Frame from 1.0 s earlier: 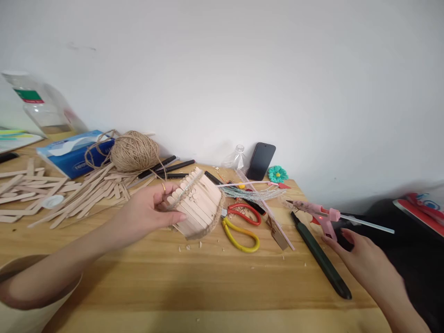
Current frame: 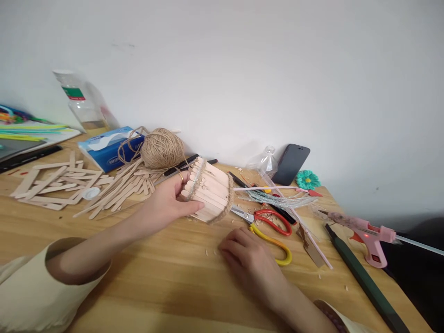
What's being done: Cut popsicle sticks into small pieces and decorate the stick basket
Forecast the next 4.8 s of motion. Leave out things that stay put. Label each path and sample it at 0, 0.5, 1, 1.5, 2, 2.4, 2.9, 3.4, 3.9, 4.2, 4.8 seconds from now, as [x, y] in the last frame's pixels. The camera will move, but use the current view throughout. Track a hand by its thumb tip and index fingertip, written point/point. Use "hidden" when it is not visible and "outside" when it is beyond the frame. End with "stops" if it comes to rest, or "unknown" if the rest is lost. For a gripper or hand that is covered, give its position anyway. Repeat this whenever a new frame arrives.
popsicle stick basket with twine trim: [209, 191] [207, 193] [210, 201] [212, 206] [212, 206] [212, 205] [212, 205] [212, 205] [212, 205] [212, 206] [202, 192]
small cut wood piece: hidden hidden [228, 235] [218, 217] [217, 217] [219, 218] [216, 218] [216, 217] [215, 219] hidden hidden
left hand: [204, 205]/[209, 181] [205, 209]/[207, 192] [207, 215]/[209, 195] [208, 224]/[213, 201] [208, 224]/[212, 204] [208, 225]/[212, 203] [208, 227]/[212, 206] [207, 227]/[213, 206] [207, 227]/[213, 206] [208, 223]/[214, 199] [203, 207]/[196, 180]
right hand: [223, 249]/[219, 255] [219, 248]/[218, 259] [233, 235]/[228, 239] [225, 222]/[221, 219] [225, 224]/[219, 219] [228, 222]/[224, 220] [222, 223]/[219, 223] [221, 224]/[218, 222] [223, 230]/[217, 223] [240, 224]/[231, 219] [235, 238]/[230, 244]

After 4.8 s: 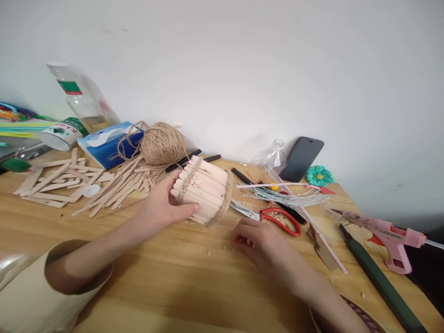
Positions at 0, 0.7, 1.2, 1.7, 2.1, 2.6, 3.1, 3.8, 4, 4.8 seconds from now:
popsicle stick basket with twine trim: [204, 191] [205, 188] [209, 192] [212, 199] [213, 203] [213, 203] [213, 202] [213, 201] [213, 201] [211, 198]
small cut wood piece: hidden hidden [250, 227] [246, 220] [230, 210] [225, 207] [226, 205] [218, 213] [216, 213] [214, 212]
left hand: [205, 208]/[197, 178] [205, 206]/[200, 174] [208, 213]/[206, 180] [212, 218]/[207, 185] [213, 223]/[210, 191] [212, 225]/[212, 192] [212, 224]/[210, 191] [213, 226]/[213, 196] [212, 225]/[213, 195] [209, 221]/[210, 188]
right hand: [240, 240]/[234, 247] [229, 236]/[229, 249] [248, 223]/[247, 226] [249, 218]/[251, 215] [235, 211]/[233, 209] [231, 206]/[228, 208] [233, 206]/[227, 208] [226, 210]/[222, 220] [222, 213]/[217, 220] [222, 216]/[214, 213]

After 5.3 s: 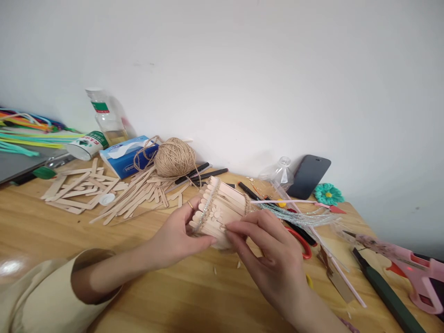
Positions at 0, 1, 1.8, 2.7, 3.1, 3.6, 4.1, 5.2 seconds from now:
popsicle stick basket with twine trim: [219, 213] [219, 212] [218, 212] [218, 213] [218, 215] [222, 228] stops
left hand: [217, 238]/[218, 202] [216, 236]/[218, 203] [219, 236]/[215, 206] [220, 238]/[214, 205] [220, 237]/[213, 204] [212, 244]/[216, 207] [211, 250]/[224, 211] [214, 244]/[226, 210]
right hand: [234, 231]/[227, 231] [230, 230]/[229, 233] [234, 237]/[228, 234] [233, 233]/[227, 230] [231, 237]/[225, 232] [221, 275]/[236, 200] [212, 276]/[219, 245] [219, 272]/[222, 243]

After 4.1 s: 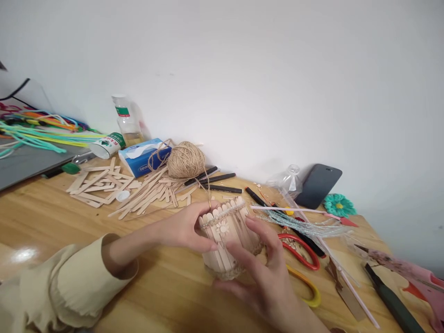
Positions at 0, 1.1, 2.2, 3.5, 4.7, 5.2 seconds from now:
popsicle stick basket with twine trim: [230, 237] [230, 234] [228, 234] [234, 229] [233, 231] [234, 238]
left hand: [220, 251]/[233, 214] [223, 245]/[234, 214] [220, 245]/[220, 239] [234, 240]/[230, 241] [228, 230]/[228, 232] [225, 233]/[220, 228]
right hand: [220, 277]/[228, 247] [227, 273]/[230, 245] [227, 270]/[229, 247] [242, 248]/[238, 252] [252, 248]/[247, 249] [246, 263]/[250, 248]

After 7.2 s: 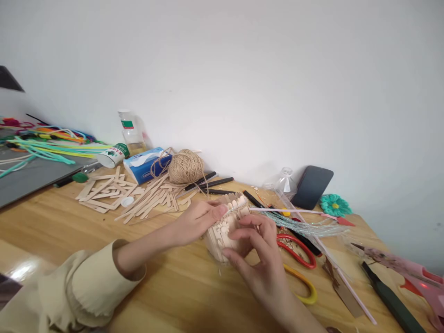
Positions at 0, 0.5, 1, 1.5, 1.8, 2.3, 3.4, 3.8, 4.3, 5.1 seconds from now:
popsicle stick basket with twine trim: [229, 228] [231, 235] [233, 242] [241, 231] [248, 223] [245, 219] [237, 226] [228, 225] [227, 229] [235, 222]
left hand: [229, 204]/[232, 226] [243, 200]/[223, 223] [249, 199]/[219, 216] [246, 194]/[224, 225] [243, 196]/[224, 232] [239, 200]/[223, 233] [229, 187]/[223, 217] [233, 188]/[211, 209] [236, 194]/[213, 211] [228, 195]/[209, 228]
right hand: [228, 246]/[230, 240] [268, 229]/[267, 236] [254, 252]/[250, 252] [250, 245]/[245, 248] [251, 242]/[247, 243] [251, 241]/[244, 244] [263, 240]/[264, 250] [263, 236]/[260, 243] [232, 244]/[227, 247] [239, 248]/[231, 260]

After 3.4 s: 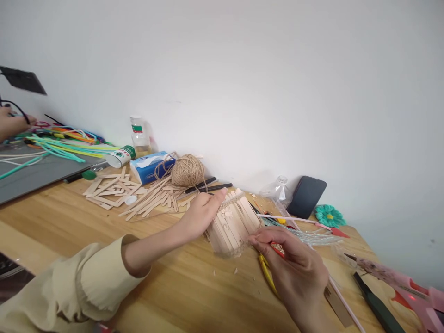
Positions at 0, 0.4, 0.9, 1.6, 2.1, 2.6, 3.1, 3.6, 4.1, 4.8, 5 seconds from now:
popsicle stick basket with twine trim: [232, 224] [224, 223] [223, 226] [231, 218] [221, 225] [213, 212] [215, 204] hidden hidden [212, 216] [213, 219]
small cut wood piece: [214, 273] [214, 273] [214, 273] [214, 273] [214, 273] [214, 273] [214, 273] [214, 273] [218, 262] [225, 244] [228, 238]
left hand: [227, 189]/[220, 216] [230, 189]/[210, 208] [233, 195]/[212, 209] [226, 195]/[207, 223] [226, 192]/[208, 218] [209, 183]/[196, 207] [204, 184]/[191, 203] unknown
right hand: [255, 238]/[255, 245] [255, 233]/[252, 239] [227, 240]/[222, 242] [233, 242]/[225, 252] [228, 238]/[240, 242] [249, 244]/[256, 256] [253, 237]/[258, 250] [248, 248]/[241, 251] [218, 275]/[214, 274] [226, 261]/[222, 272] [234, 239]/[229, 242]

